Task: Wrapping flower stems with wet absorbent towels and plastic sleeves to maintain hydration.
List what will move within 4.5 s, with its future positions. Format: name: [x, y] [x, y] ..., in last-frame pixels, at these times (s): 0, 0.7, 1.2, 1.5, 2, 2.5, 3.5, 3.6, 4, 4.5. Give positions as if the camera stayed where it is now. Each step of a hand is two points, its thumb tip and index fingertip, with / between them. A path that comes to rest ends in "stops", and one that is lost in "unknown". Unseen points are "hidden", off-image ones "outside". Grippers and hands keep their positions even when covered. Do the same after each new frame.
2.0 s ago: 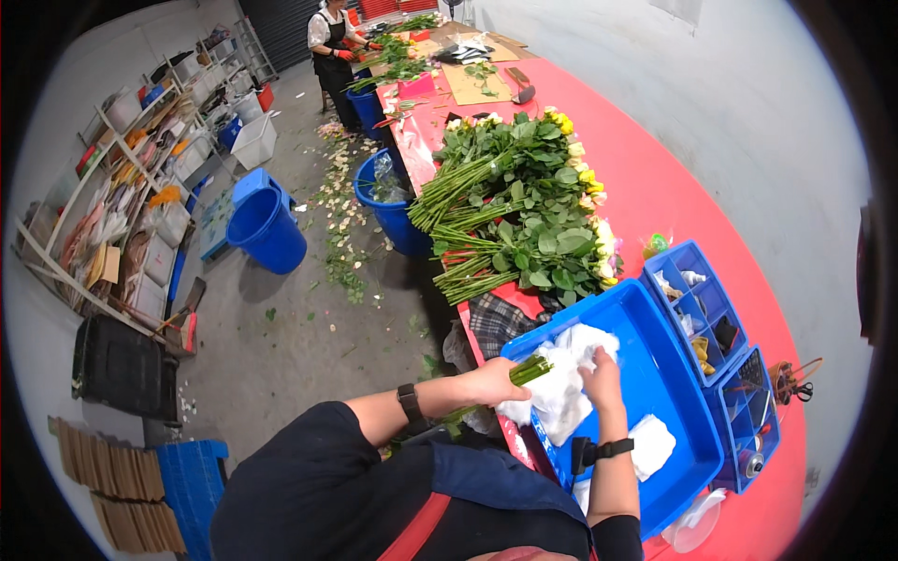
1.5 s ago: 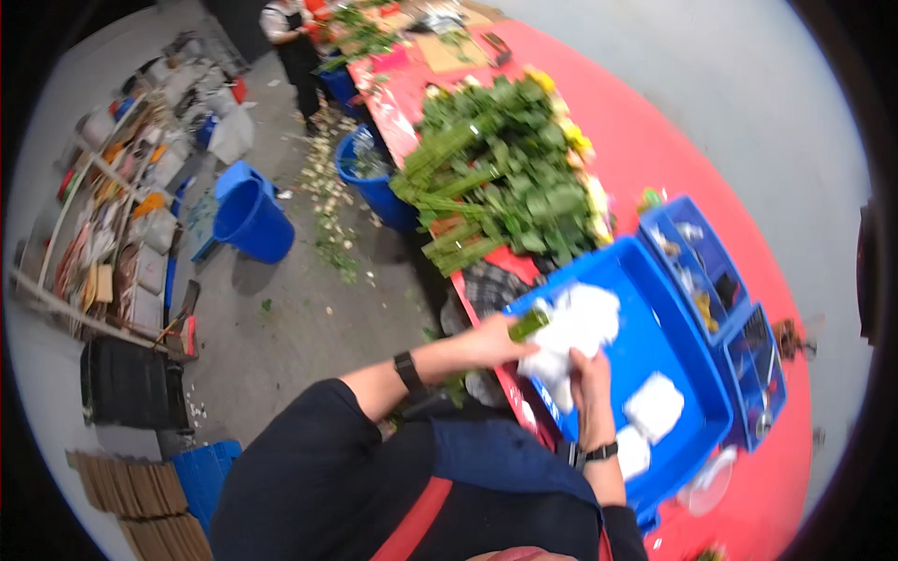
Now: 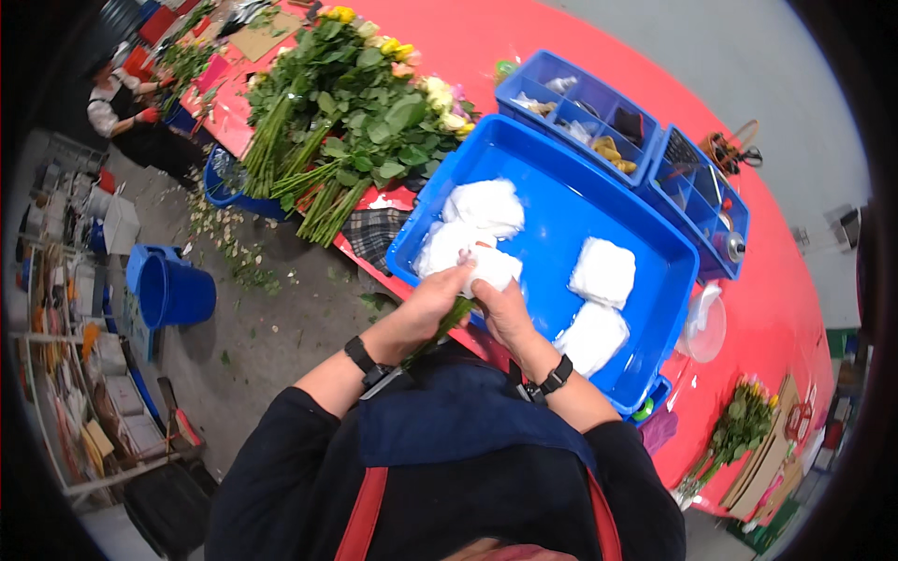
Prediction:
bunch of roses: [449, 320] [463, 322] [453, 323] [420, 311] [436, 318] [407, 339] [408, 334] [414, 342] [345, 330] [326, 316]
wet white towel: [491, 269] [503, 270] [501, 266] [478, 259] [496, 263] [472, 271] [481, 270] [497, 281] [465, 271] [438, 231]
clear plastic sleeve: [702, 309] [702, 309] [702, 309] [702, 309] [706, 309] [704, 311] [613, 273] [526, 282] [476, 286] [432, 235]
clear plastic sleeve: hidden hidden hidden hidden hidden hidden [684, 305] [642, 311] stops
left hand: [469, 259]/[484, 285] [490, 278]/[496, 294] [490, 284]/[495, 297] [455, 262]/[460, 269] [481, 274]/[486, 280] [470, 283]/[473, 288] [477, 285]/[484, 289] [489, 293]/[495, 296] [461, 289]/[462, 287] [439, 268]/[429, 255]
right hand: [471, 280]/[473, 255] [491, 269]/[486, 263] [490, 272]/[473, 266] [558, 291]/[560, 284] [694, 324]/[696, 329] [704, 325]/[706, 325] [615, 280]/[613, 278] [529, 285]/[529, 279] [496, 258]/[498, 261] [424, 282]/[423, 280]

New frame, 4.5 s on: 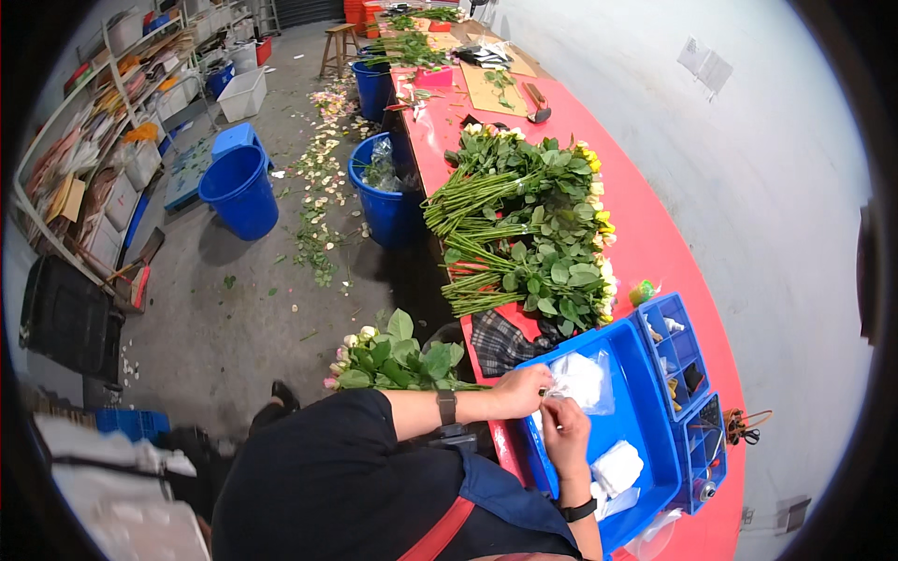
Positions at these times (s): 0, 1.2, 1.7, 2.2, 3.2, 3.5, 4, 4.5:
bunch of roses: [428, 369] [486, 452] [494, 519] [497, 555] [485, 538] [482, 541] outside [512, 542]
wet white towel: [575, 379] [633, 451] outside outside outside outside outside outside
clear plastic sleeve: [586, 383] [610, 451] [590, 556] outside outside outside outside outside
left hand: [550, 401]/[546, 387] [547, 457]/[555, 445] [544, 541]/[543, 531] outside outside outside outside outside
right hand: [552, 407]/[555, 405] [565, 456]/[558, 451] [531, 560]/[531, 559] outside outside outside outside outside

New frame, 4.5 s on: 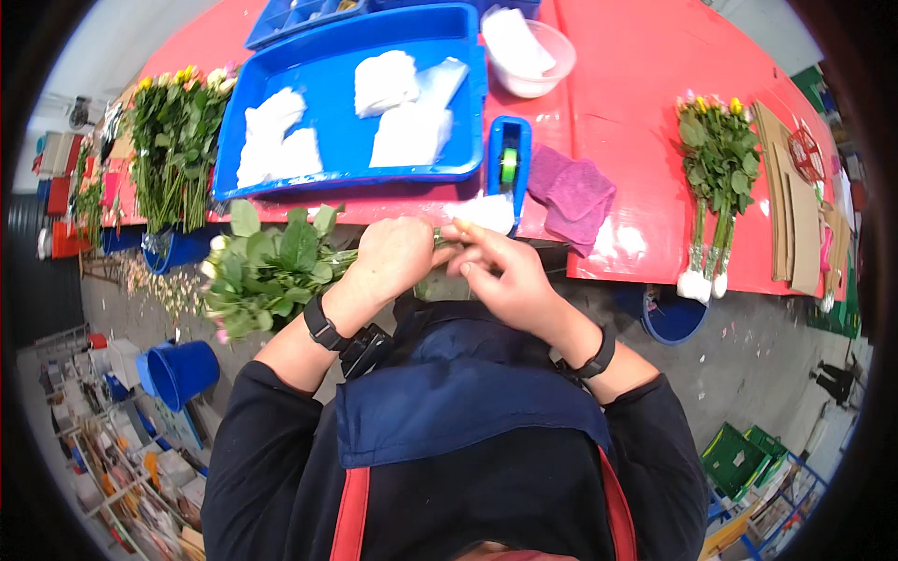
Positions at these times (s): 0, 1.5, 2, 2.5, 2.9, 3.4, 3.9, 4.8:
bunch of roses: [316, 259] [639, 138] stops
bunch of roses: [180, 154] [180, 154] [181, 156] [110, 201] [108, 227] [94, 245] [94, 280] [179, 263]
wet white towel: [487, 215] hidden [665, 268] stops
clear plastic sleeve: [478, 219] hidden [664, 255] stops
left hand: [442, 247]/[418, 244] [187, 198]/[189, 194] [186, 185]/[183, 182] [130, 191]/[134, 192] [128, 209]/[135, 211] [106, 232]/[118, 230] [113, 256]/[122, 257] [239, 258]/[238, 251]
right hand: [464, 264]/[452, 236] [531, 135]/[541, 111] [309, 178]/[303, 164] [160, 235]/[165, 214] [169, 240]/[172, 233] [148, 226]/[149, 231] [159, 260]/[152, 251] [224, 247]/[239, 235]

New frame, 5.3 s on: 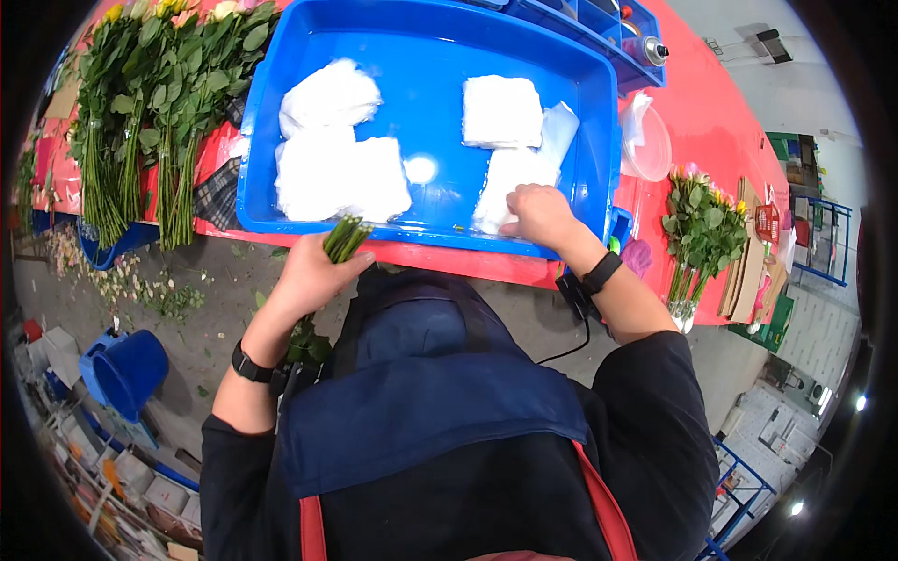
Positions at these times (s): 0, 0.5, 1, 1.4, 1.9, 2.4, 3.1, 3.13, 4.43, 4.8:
bunch of roses: [312, 316] [363, 279] [375, 283] [363, 266] [365, 255] [389, 261] [352, 284] [353, 285] [437, 279] [444, 280]
wet white towel: [512, 185] [569, 178] [435, 164] [406, 156] [409, 151] [430, 157] [390, 166] [391, 167] [482, 164] [485, 170]
clear plastic sleeve: [557, 133] [557, 133] [557, 133] [557, 133] [557, 133] [557, 133] [555, 121] [549, 123] [509, 201] [515, 189]
clear plastic sleeve: hidden hidden hidden hidden hidden hidden [551, 119] [545, 121] [472, 154] [472, 154]
left hand: [364, 256]/[344, 266] [422, 219]/[407, 224] [443, 201]/[444, 185] [391, 165]/[412, 185] [372, 158]/[395, 175] [402, 179]/[413, 191] [368, 190]/[380, 200] [370, 190]/[382, 200] [449, 171]/[448, 180] [463, 181]/[456, 190]
right hand: [511, 220]/[518, 213] [593, 174]/[577, 157] [444, 211]/[435, 155] [400, 177]/[398, 142] [391, 176]/[375, 159] [412, 175]/[392, 164] [558, 143]/[559, 141] [555, 148]/[556, 146] [499, 195]/[497, 196] [530, 189]/[526, 189]

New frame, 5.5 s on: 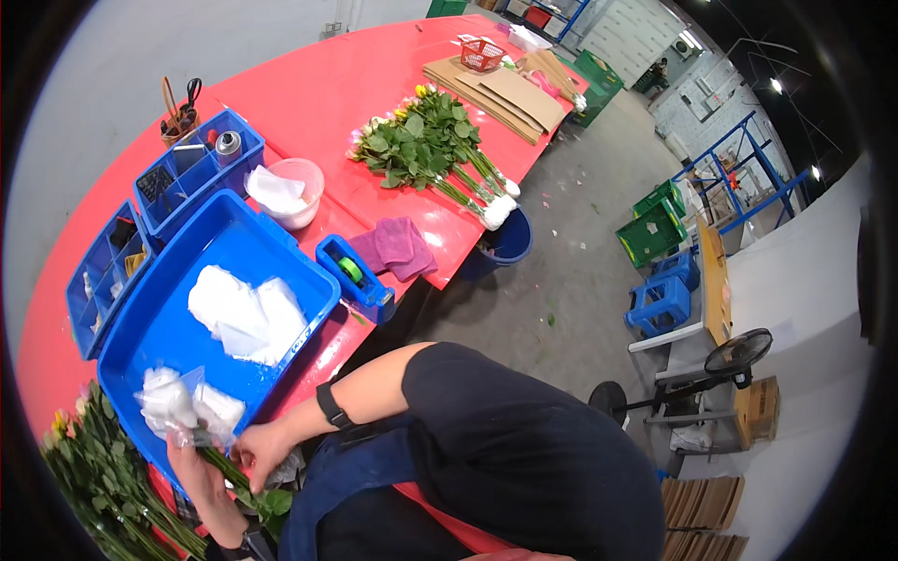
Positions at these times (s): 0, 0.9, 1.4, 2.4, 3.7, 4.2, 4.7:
bunch of roses: [250, 491] [289, 490] [336, 441] [415, 373] [376, 447] [343, 271] [441, 149]
wet white towel: [167, 398] [201, 388] [324, 349] [447, 300] [379, 323] hidden hidden
clear plastic sleeve: [175, 407] [218, 401] [327, 355] [450, 301] [384, 328] hidden hidden
left hand: [179, 421]/[182, 413] [251, 426]/[238, 414] [340, 381]/[335, 386] [447, 338]/[434, 348] [388, 371]/[375, 380] [439, 289]/[433, 283] [352, 364]/[338, 354]
right hand: [250, 483]/[240, 463] [250, 422]/[258, 417] [371, 341]/[372, 337] [409, 316]/[397, 305] [399, 367]/[403, 372] [440, 292]/[437, 285] [482, 189]/[491, 183]

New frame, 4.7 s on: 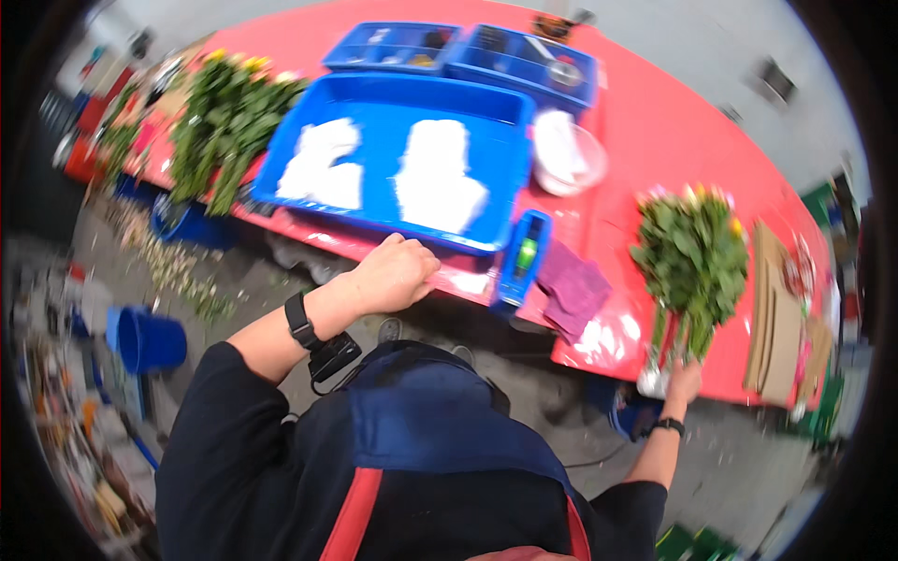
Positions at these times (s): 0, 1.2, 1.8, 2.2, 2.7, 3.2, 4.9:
bunch of roses: [695, 288] [546, 172] stops
bunch of roses: hidden [205, 114] [165, 139] [149, 184] [147, 202] [107, 239] [255, 257]
left hand: [424, 289]/[429, 271] [205, 136]/[198, 138] [174, 140]/[177, 138] [160, 179]/[166, 179] [156, 195]/[163, 195] [113, 240]/[120, 244] [302, 221]/[292, 230]
right hand: [677, 355]/[686, 362] [412, 221]/[424, 197] [183, 168]/[188, 142] [169, 195]/[166, 190] [173, 219]/[170, 214] [166, 244]/[165, 243] [358, 194]/[362, 194]

